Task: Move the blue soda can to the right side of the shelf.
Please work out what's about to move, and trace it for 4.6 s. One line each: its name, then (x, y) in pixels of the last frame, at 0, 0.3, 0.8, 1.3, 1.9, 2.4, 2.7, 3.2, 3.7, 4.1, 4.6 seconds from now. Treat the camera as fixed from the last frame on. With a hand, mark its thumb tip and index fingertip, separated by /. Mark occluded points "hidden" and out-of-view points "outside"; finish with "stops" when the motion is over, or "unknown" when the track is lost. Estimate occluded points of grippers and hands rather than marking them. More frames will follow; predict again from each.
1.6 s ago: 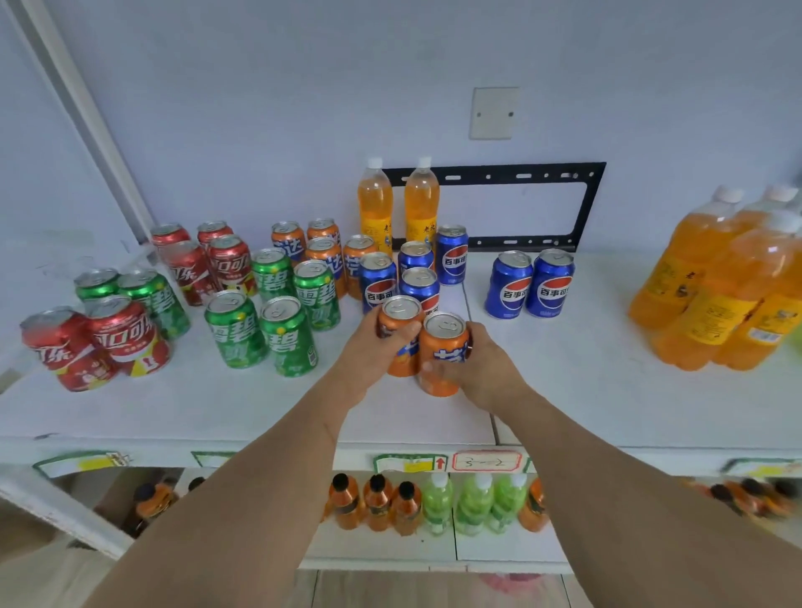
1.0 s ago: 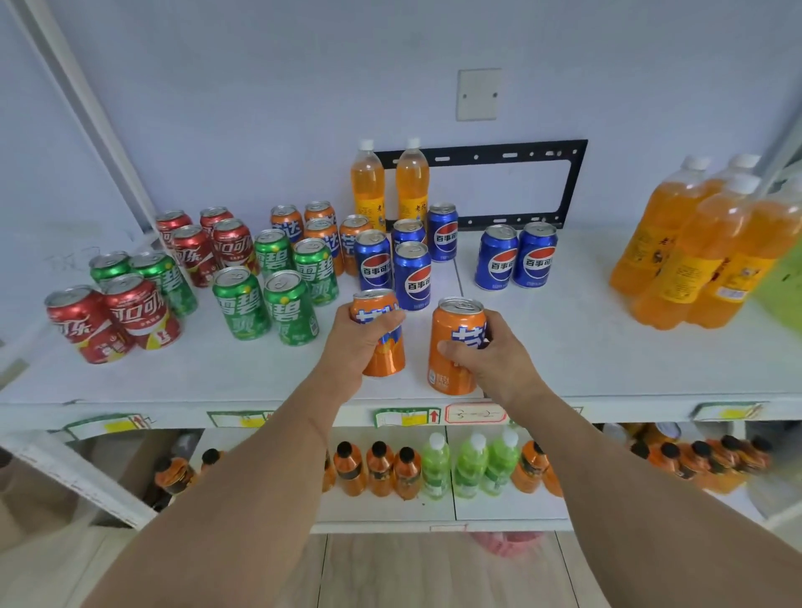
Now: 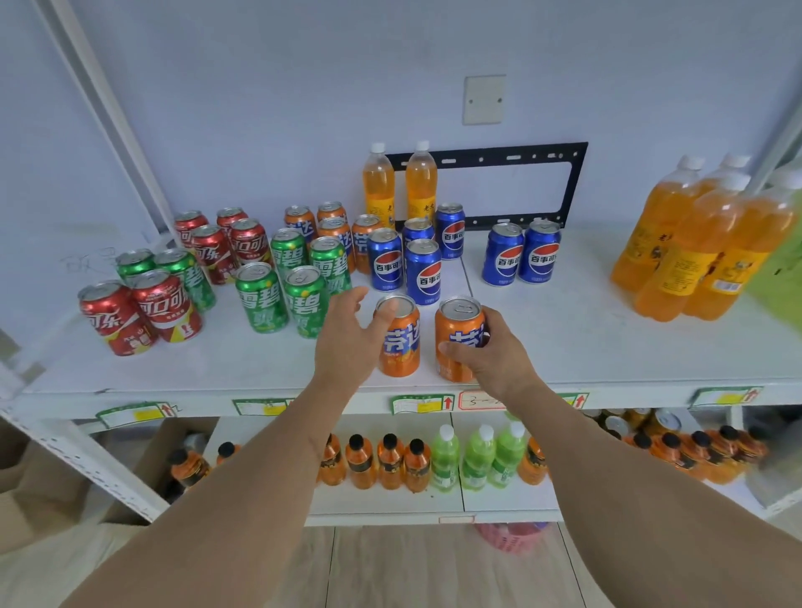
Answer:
orange Fanta can: (460, 340) (445, 332) stops
blue Pepsi can: (385, 259) (385, 259) (385, 259) (386, 258) (383, 263) (422, 213) (478, 224) (509, 282) (505, 283) (521, 279) (522, 278)
blue Pepsi can: (424, 272) (424, 272) (424, 272) (424, 272) (434, 273) (505, 264) (559, 270) (609, 296) (607, 297) (590, 283) (570, 274)
left hand: (389, 300)/(363, 288) (372, 314)/(355, 304) (370, 279)/(362, 280) (395, 241)/(379, 229) (404, 248)/(390, 242) (441, 175)/(428, 191) (499, 182)/(478, 200) (541, 260)/(509, 256) (536, 268)/(504, 258) (534, 263)/(511, 241) (532, 278)/(525, 269)
right hand: (440, 345)/(468, 308) (426, 339)/(453, 303) (465, 270)/(484, 267) (428, 257)/(451, 244) (417, 284)/(434, 261) (484, 271)/(508, 249) (536, 279)/(558, 253) (585, 305)/(599, 277) (582, 307)/(596, 281) (563, 294)/(579, 270) (545, 291)/(563, 264)

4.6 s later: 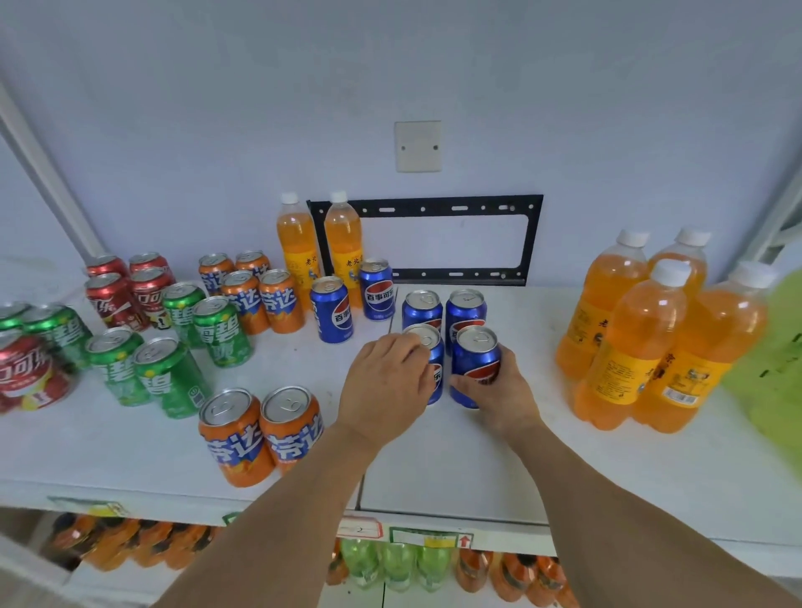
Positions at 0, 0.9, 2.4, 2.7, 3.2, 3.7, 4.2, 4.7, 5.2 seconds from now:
blue Pepsi can: (332, 310) (331, 310) (387, 385) (398, 451) (385, 478) (410, 446) (417, 435) (417, 433) (415, 439)
blue Pepsi can: (377, 290) (375, 288) (482, 362) (497, 417) (487, 440) stops
left hand: (428, 368)/(421, 355) (343, 289)/(332, 255) (416, 367)/(401, 341) (426, 435)/(410, 405) (410, 471)/(397, 439) (448, 463)/(415, 405) (445, 456)/(417, 400) (439, 444)/(391, 401) (250, 463)/(260, 433)
right hand: (451, 381)/(485, 345) (364, 287)/(391, 259) (453, 350)/(484, 318) (464, 418)/(502, 375) (454, 440)/(499, 400) (506, 503)/(512, 482) (501, 527)/(495, 497) (492, 541)/(486, 506) (334, 493)/(356, 473)

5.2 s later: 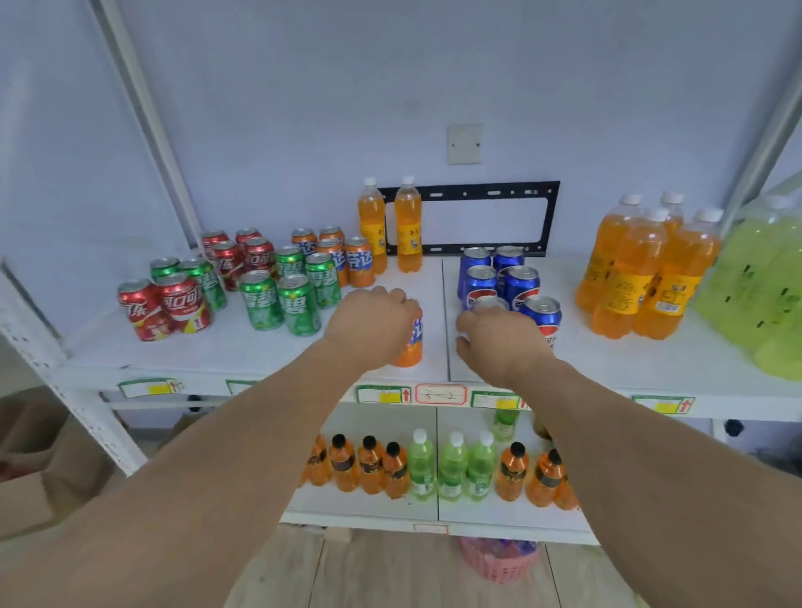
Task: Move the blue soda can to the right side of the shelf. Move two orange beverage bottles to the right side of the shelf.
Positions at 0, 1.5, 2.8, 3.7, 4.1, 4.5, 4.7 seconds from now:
orange soda bottle with white cap: (372, 226) (369, 222) (512, 244) (662, 304) (658, 297) (655, 298) (651, 302)
orange soda bottle with white cap: (409, 226) (402, 219) (602, 295) outside outside outside outside
left hand: (404, 315)/(403, 304) (379, 224)/(374, 219) (524, 192)/(528, 225) (693, 302)/(666, 283) (690, 300)/(654, 278) (697, 301)/(642, 283) (686, 316)/(642, 290)
right hand: (458, 329)/(465, 325) (385, 227)/(411, 223) (580, 286)/(600, 274) (794, 353)/(789, 345) (786, 345)/(781, 330) (745, 330)/(755, 310) (734, 315)/(746, 296)

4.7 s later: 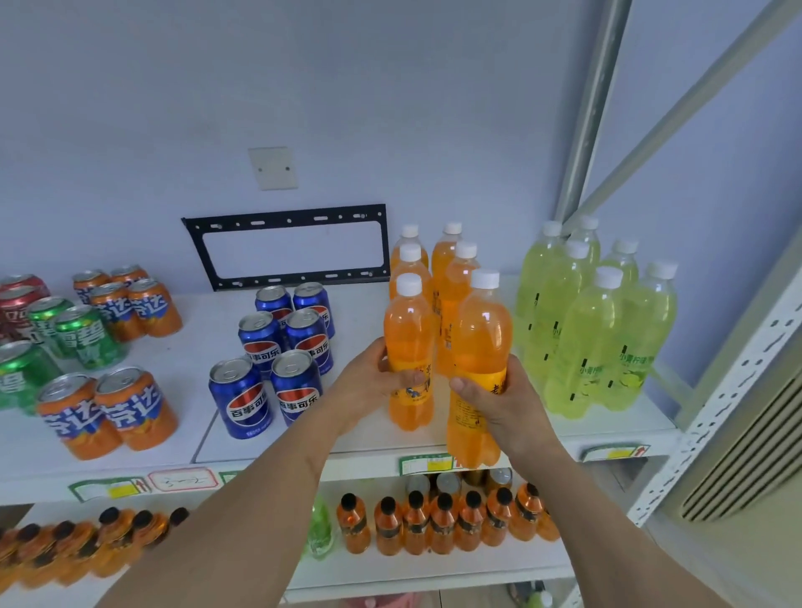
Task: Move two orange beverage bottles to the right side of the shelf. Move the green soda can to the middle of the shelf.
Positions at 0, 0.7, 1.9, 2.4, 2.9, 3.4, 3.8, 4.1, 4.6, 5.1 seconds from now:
orange soda bottle with white cap: (477, 370) (471, 348) (377, 409) hidden hidden hidden hidden hidden hidden hidden
green Sprite can: (25, 376) (25, 376) (25, 376) (25, 376) (25, 376) (16, 372) outside outside outside outside
green Sprite can: (31, 377) (31, 377) (31, 377) (31, 377) (31, 377) (31, 384) outside outside outside outside
left hand: (429, 372)/(412, 336) (395, 410)/(376, 388) (59, 524)/(52, 520) outside outside outside/(6, 350) outside outside outside outside
right hand: (451, 378)/(476, 350) (446, 360)/(479, 332) (121, 488)/(142, 473) outside outside/(22, 315) outside/(48, 365) outside/(1, 385) outside outside outside/(4, 395)

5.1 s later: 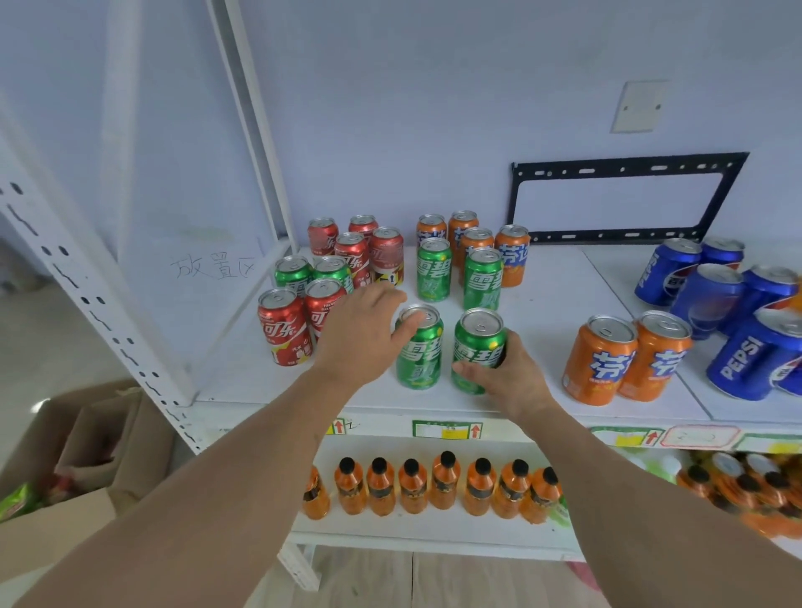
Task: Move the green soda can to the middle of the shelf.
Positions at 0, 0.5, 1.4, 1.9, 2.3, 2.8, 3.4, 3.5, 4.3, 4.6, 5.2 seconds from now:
green Sprite can: (434, 270) (434, 270) (433, 266) (422, 283) (419, 290) (422, 293) stops
green Sprite can: (482, 280) (482, 280) (490, 277) (495, 283) (497, 283) (483, 290) (469, 296) stops
orange Fanta can: (476, 244) (476, 244) (476, 244) (476, 244) (476, 244) (476, 244) (476, 244) (476, 244) (476, 244) (478, 255) (499, 246)
orange Fanta can: (511, 256) (511, 256) (511, 256) (511, 256) (511, 256) (511, 256) (511, 256) (511, 256) (511, 256) (509, 254) (569, 253)
left hand: (415, 312)/(397, 298) (433, 232)/(417, 233) (452, 241)/(442, 238) (437, 247)/(427, 253) (440, 267)/(428, 267) (443, 293)/(430, 273) (435, 253)/(425, 250) (437, 255)/(429, 252) (496, 238)/(471, 221) (493, 258)/(480, 243) (514, 237)/(502, 225)
right hand: (453, 366)/(483, 332) (502, 242)/(525, 235) (472, 272)/(492, 259) (480, 276)/(497, 263) (480, 276)/(498, 265) (464, 291)/(483, 273) (454, 313)/(466, 284) (454, 312)/(466, 284) (517, 250)/(538, 233) (501, 258)/(511, 238) (570, 234)/(573, 227)

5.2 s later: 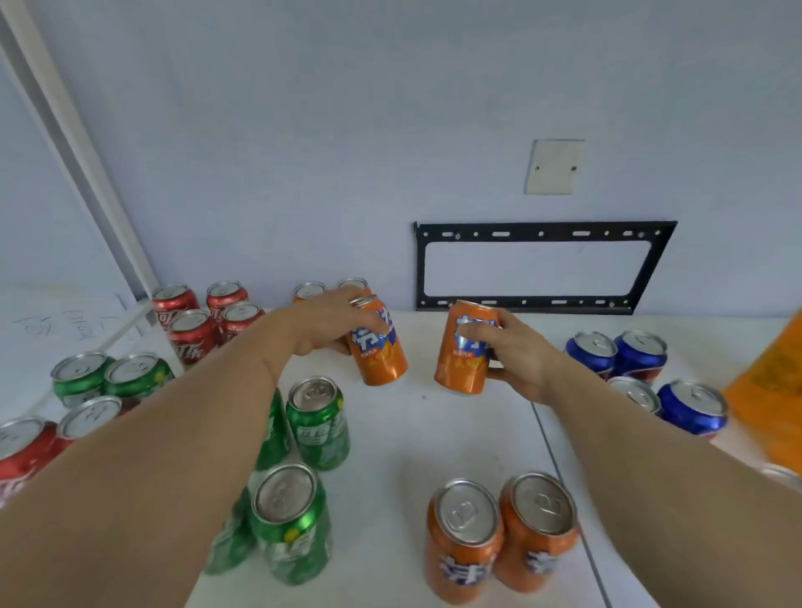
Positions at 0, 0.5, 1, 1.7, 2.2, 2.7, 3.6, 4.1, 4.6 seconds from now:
orange Fanta can: (376, 340) (421, 384) (425, 409) (444, 425) (442, 431) stops
orange Fanta can: (466, 347) (502, 404) (507, 414) (510, 413) (510, 423) stops
orange Fanta can: (309, 293) (309, 293) (309, 293) (309, 293) (309, 293) (309, 293) (339, 299) (415, 327) (428, 346)
orange Fanta can: (352, 286) (352, 286) (352, 286) (352, 286) (352, 286) (352, 286) (403, 301) (487, 343) (493, 355)
left hand: (388, 333)/(381, 312) (437, 381)/(428, 349) (449, 418)/(439, 370) (465, 453)/(456, 383) (404, 357)/(383, 329) (313, 303)/(304, 258) (342, 305)/(343, 281) (419, 332)/(419, 306) (436, 356)/(437, 318)
right hand: (455, 333)/(468, 316) (492, 401)/(506, 370) (499, 438)/(512, 380) (542, 437)/(550, 391) (461, 353)/(465, 318) (347, 311)/(374, 269) (396, 294)/(411, 281) (478, 341)/(490, 315) (479, 366)/(492, 322)

